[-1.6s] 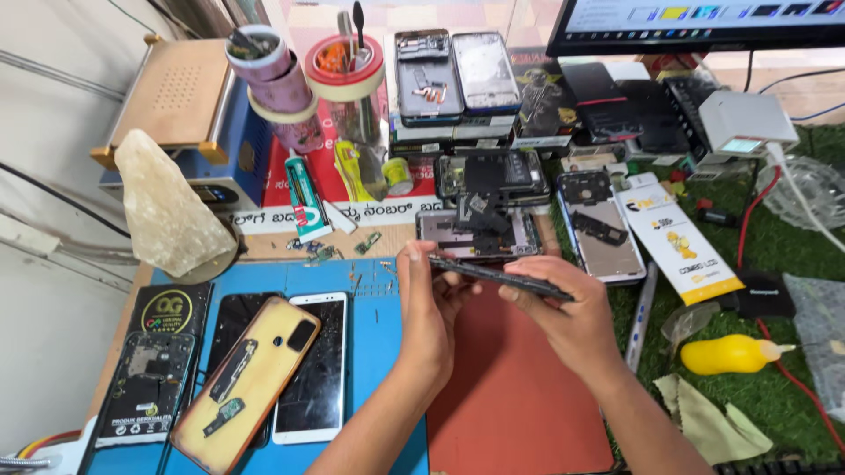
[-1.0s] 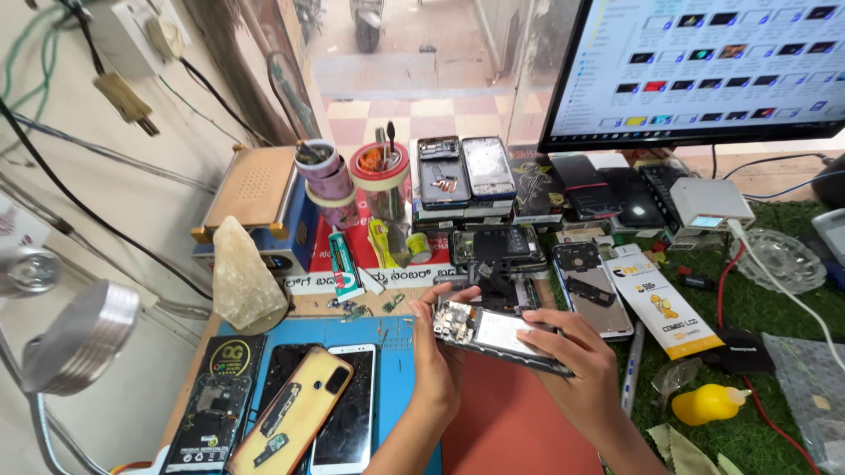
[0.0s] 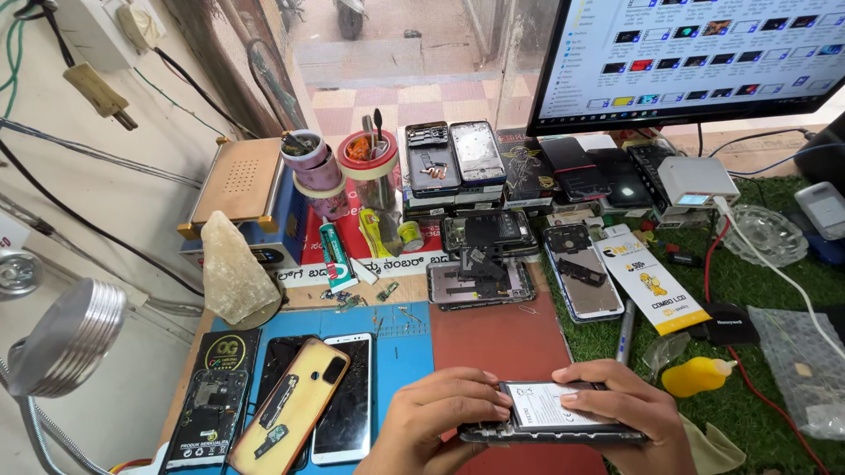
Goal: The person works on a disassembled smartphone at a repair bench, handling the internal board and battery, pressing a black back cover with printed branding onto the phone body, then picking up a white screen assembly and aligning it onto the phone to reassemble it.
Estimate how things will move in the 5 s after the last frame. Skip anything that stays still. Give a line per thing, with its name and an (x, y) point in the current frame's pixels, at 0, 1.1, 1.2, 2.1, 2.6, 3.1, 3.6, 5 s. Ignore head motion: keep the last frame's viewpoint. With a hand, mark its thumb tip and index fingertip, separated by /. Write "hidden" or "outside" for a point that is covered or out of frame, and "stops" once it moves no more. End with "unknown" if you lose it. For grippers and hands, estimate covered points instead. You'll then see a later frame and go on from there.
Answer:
disassembled smartphone with black printed screen film: (552, 412) (518, 408) (517, 408) (516, 409) (516, 411) (521, 409) (530, 413) (531, 417)
left hand: (492, 450)/(498, 411) (478, 379)/(477, 357) (478, 380)/(476, 359) (474, 386)/(484, 381) (472, 409)/(484, 390) (478, 411)/(481, 398) (477, 430)/(488, 405) (488, 421)/(489, 401)
right hand: (568, 430)/(569, 399) (549, 430)/(539, 413) (553, 430)/(538, 409) (539, 443)/(536, 406) (542, 438)/(535, 407) (549, 434)/(544, 403) (558, 429)/(549, 400) (542, 435)/(550, 418)

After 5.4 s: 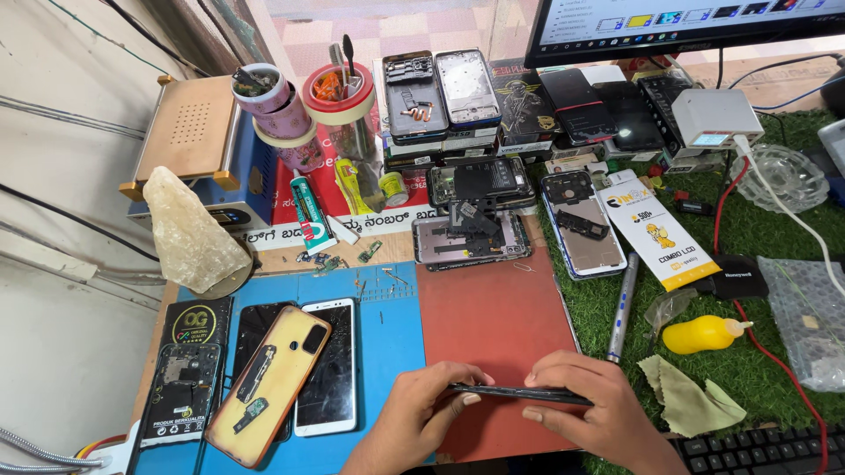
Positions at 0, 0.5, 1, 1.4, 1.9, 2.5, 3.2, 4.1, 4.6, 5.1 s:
right hand: (530, 414)/(535, 382) (518, 407)/(518, 388) (511, 385)/(516, 383) (510, 384)/(515, 382) stops

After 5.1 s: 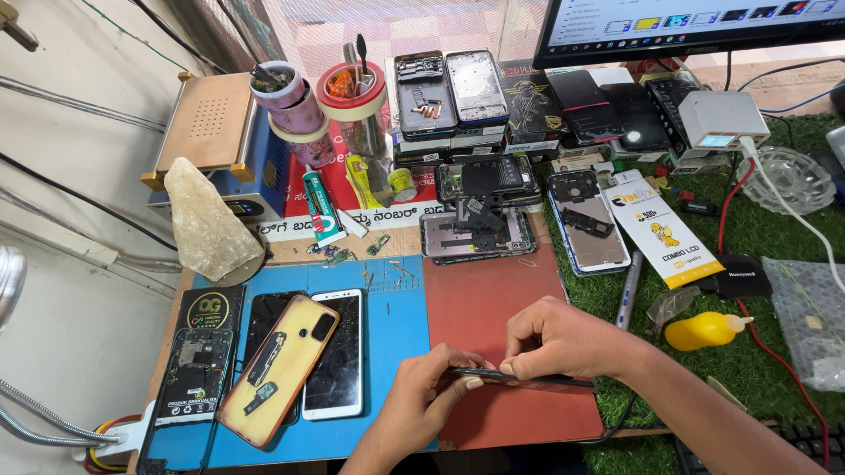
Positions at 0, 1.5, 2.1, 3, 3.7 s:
disassembled smartphone with black printed screen film: (522, 377) (512, 375) (490, 347) (514, 297) (513, 289)
left hand: (475, 381)/(472, 370) (474, 377)/(471, 366) (462, 342)/(470, 324) (470, 260)/(518, 261) (469, 257)/(534, 270)
right hand: (507, 371)/(521, 372) (522, 391)/(506, 372) (512, 361)/(500, 340) (520, 311)/(517, 289) (514, 310)/(518, 288)

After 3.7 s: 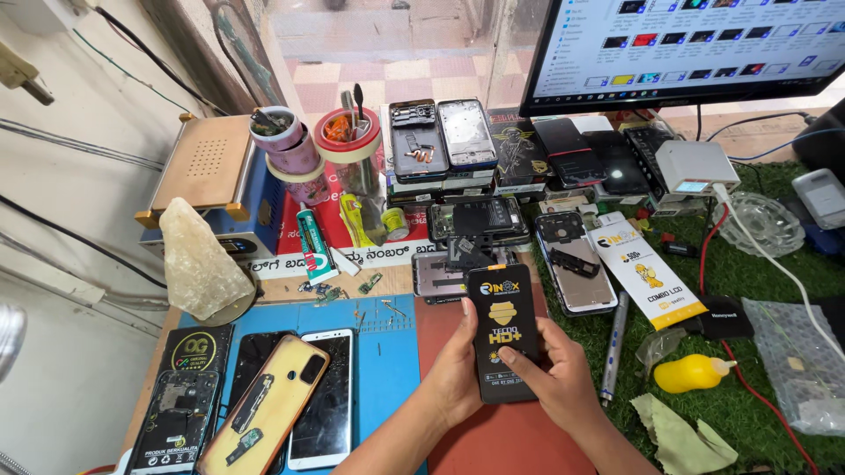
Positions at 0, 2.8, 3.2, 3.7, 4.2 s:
disassembled smartphone with black printed screen film: (504, 332) (499, 330) (498, 329) (489, 321) (490, 324)
left hand: (461, 301)/(525, 313) (460, 296)/(514, 301) (458, 295)/(510, 296) (448, 289)/(501, 292) (450, 289)/(503, 292)
right hand: (506, 353)/(509, 331) (817, 373)/(749, 370) (529, 237)/(520, 250) (491, 284)/(480, 262) (500, 270)/(485, 262)

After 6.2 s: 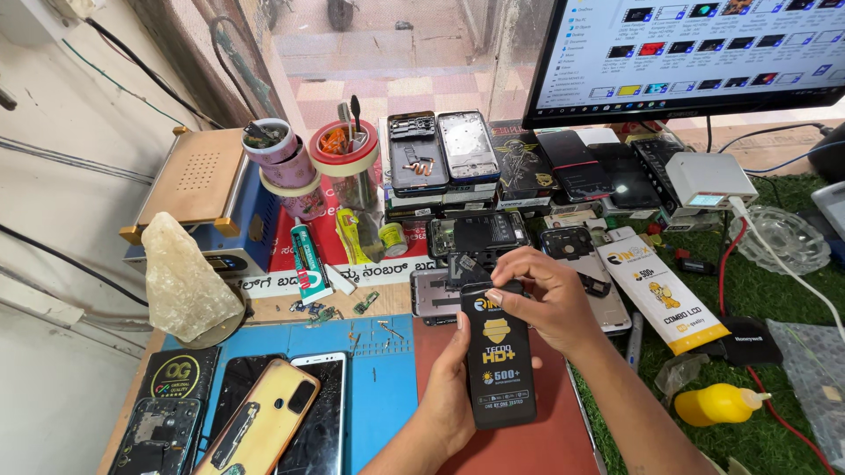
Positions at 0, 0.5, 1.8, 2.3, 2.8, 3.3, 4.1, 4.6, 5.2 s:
right hand: (497, 297)/(500, 287) (499, 296)/(493, 283) (506, 293)/(501, 289) (511, 292)/(508, 290) (510, 294)/(505, 290) (511, 282)/(506, 281) (518, 276)/(505, 277) stops

